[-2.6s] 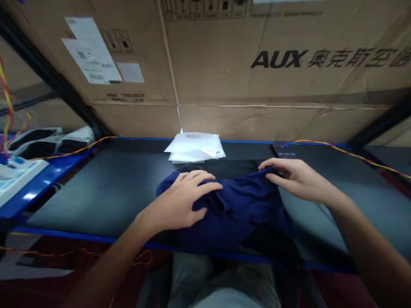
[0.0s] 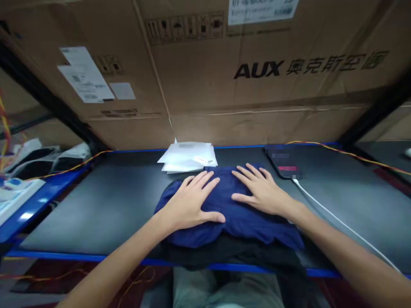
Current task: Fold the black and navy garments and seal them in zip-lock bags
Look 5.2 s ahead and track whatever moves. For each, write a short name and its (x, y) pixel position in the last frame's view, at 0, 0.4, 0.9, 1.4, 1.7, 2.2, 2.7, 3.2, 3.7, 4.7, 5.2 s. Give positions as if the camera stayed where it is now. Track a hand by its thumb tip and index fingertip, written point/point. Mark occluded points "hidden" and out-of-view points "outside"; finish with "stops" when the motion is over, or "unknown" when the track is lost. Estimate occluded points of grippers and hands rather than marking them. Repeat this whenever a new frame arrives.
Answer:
navy garment: (228, 208) (228, 208) (224, 208) (227, 211) (227, 219) (224, 213) (217, 204) (207, 201) (223, 205) (222, 202) (219, 204)
left hand: (224, 223)/(219, 182) (221, 193)/(219, 178) (211, 180)/(212, 168) (206, 174)/(208, 174) (210, 197)/(215, 200) (204, 251)/(204, 241) (191, 195)/(185, 193) (180, 184)/(167, 185) (214, 200)/(217, 189) (218, 178)/(227, 187) (227, 210)/(233, 187)
right hand: (231, 197)/(231, 171) (248, 176)/(248, 160) (258, 170)/(250, 164) (266, 171)/(255, 163) (274, 197)/(266, 198) (284, 238)/(280, 237) (263, 194)/(259, 191) (256, 199)/(252, 194) (258, 199)/(253, 195) (255, 191)/(253, 189) (243, 194)/(240, 192)

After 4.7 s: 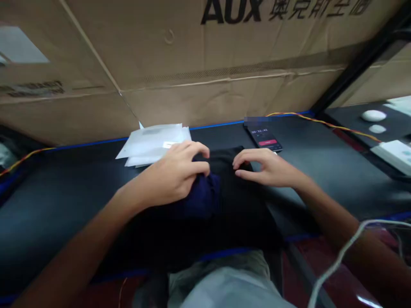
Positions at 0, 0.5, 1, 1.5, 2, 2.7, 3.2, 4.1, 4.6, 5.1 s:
navy garment: (199, 197) (196, 199) (196, 199) (196, 199) (191, 200) (212, 188) (213, 196) (224, 198) (213, 175) (208, 169)
frosted zip-lock bag: (154, 142) (154, 142) (144, 123) (161, 176) (158, 178) (163, 173) (170, 178) (183, 167) (197, 153) (207, 161)
left hand: (193, 167)/(205, 176) (208, 201)/(213, 173) (125, 121)/(127, 116) (159, 150)/(153, 141) (172, 165)/(175, 160) (187, 177)/(185, 174) (188, 182)/(192, 181) (201, 181)/(207, 171) (200, 185)/(199, 194) (217, 192)/(217, 197)
right hand: (237, 174)/(235, 172) (224, 181)/(221, 177) (203, 193)/(210, 177) (196, 187)/(203, 175) (202, 187)/(204, 180) (205, 178)/(206, 153) (217, 180)/(200, 163) (199, 177)/(195, 172) (205, 158)/(208, 145) (202, 163)/(204, 142)

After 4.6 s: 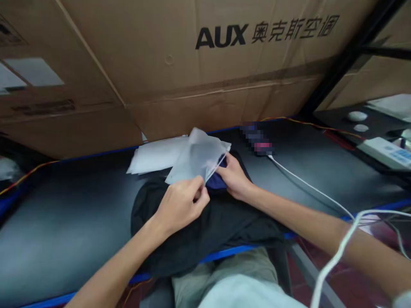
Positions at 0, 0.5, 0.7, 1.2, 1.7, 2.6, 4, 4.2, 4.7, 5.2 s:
navy garment: (213, 175) (208, 170) (203, 170) (204, 162) (195, 177) (202, 188) (202, 186) (200, 186) (202, 188) hidden
frosted zip-lock bag: (198, 158) (207, 165) (203, 169) (203, 164) (195, 183) (202, 186) (201, 182) (200, 181) (201, 183) (218, 141)
left hand: (202, 188)/(201, 196) (218, 193)/(218, 198) (214, 189)/(214, 193) (181, 168)/(183, 172) (172, 164)/(177, 159) (187, 172)/(184, 156) (190, 167)/(193, 163) (188, 167)/(191, 162) (188, 165)/(188, 162) (192, 172)/(190, 165)
right hand: (205, 162)/(207, 151) (202, 167)/(204, 148) (203, 172)/(200, 164) (228, 157)/(218, 149) (219, 182)/(211, 173) (219, 169)/(214, 154) (213, 167)/(210, 166) (213, 166)/(210, 163) (211, 167)/(209, 164) (230, 138)/(232, 137)

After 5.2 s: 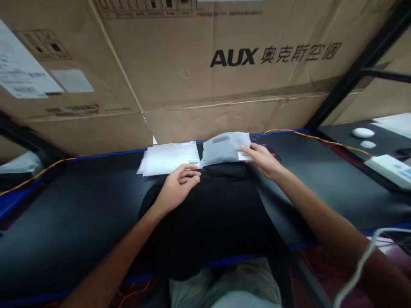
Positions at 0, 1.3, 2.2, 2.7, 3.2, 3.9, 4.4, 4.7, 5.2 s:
black garment: (211, 214) (211, 216) (211, 214) (206, 195) (197, 198) (208, 200) (206, 201) (199, 199) (208, 206)
left hand: (199, 177)/(197, 170) (185, 184)/(187, 183) (195, 273)/(194, 252) (173, 195)/(169, 193) (156, 195)/(143, 196) (196, 196)/(199, 176) (175, 206)/(191, 207) (166, 192)/(165, 201) (212, 204)/(215, 201)
right hand: (236, 147)/(237, 146) (239, 181)/(234, 174) (245, 226)/(244, 228) (247, 188)/(245, 190) (231, 193)/(225, 186) (231, 195)/(224, 187) (231, 195)/(225, 188) (228, 192)/(222, 185) (221, 198)/(214, 193)

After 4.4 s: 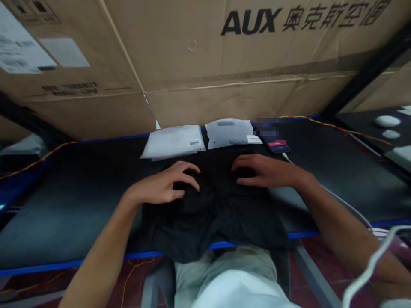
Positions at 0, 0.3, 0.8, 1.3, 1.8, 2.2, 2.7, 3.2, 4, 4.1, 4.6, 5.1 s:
black garment: (212, 187) (205, 184) (214, 192) (213, 190) (207, 183) (208, 184) (211, 179) (216, 170) (246, 139) (239, 149) (235, 154) (220, 181)
frosted zip-lock bag: (174, 142) (174, 142) (174, 142) (174, 142) (174, 142) (174, 142) (174, 142) (174, 142) (179, 167) (184, 179) (182, 176) (194, 180)
left hand: (181, 191)/(197, 192) (172, 175)/(171, 185) (219, 190)/(222, 187) (223, 209)/(214, 184) (199, 196)/(183, 182) (205, 193)/(192, 183) (207, 192)/(202, 173) (188, 147)/(189, 152) (171, 152)/(169, 147) (187, 160)/(182, 156) (198, 174)/(199, 170) (206, 171)/(201, 165)
right hand: (238, 182)/(232, 175) (235, 179)/(229, 171) (228, 185)/(220, 179) (221, 197)/(216, 182) (213, 187)/(220, 181) (214, 192)/(223, 183) (226, 204)/(210, 178) (232, 181)/(222, 167) (250, 138)/(245, 141) (239, 150)/(237, 144) (237, 156)/(233, 149) (225, 186)/(217, 180)

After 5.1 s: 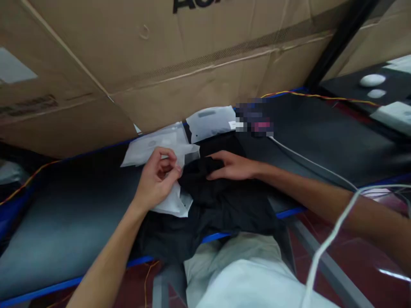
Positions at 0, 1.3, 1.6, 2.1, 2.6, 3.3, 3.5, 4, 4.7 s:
black garment: (202, 175) (202, 181) (188, 165) (188, 172) (171, 177) (202, 174) (199, 171) (200, 158) (194, 172)
frosted zip-lock bag: (175, 180) (198, 166) (185, 164) (186, 172) (180, 178) (202, 172) (201, 171) (203, 157) (196, 171)
left hand: (185, 168)/(178, 163) (202, 172)/(203, 169) (173, 152)/(163, 150) (178, 160)/(172, 156) unknown
right hand: (208, 179)/(199, 174) (191, 163)/(184, 157) (204, 166)/(198, 166) (191, 219)/(181, 191) (206, 164)/(202, 126) (209, 156)/(206, 148) (209, 147)/(205, 147) (213, 138)/(211, 133) (203, 154)/(201, 152)

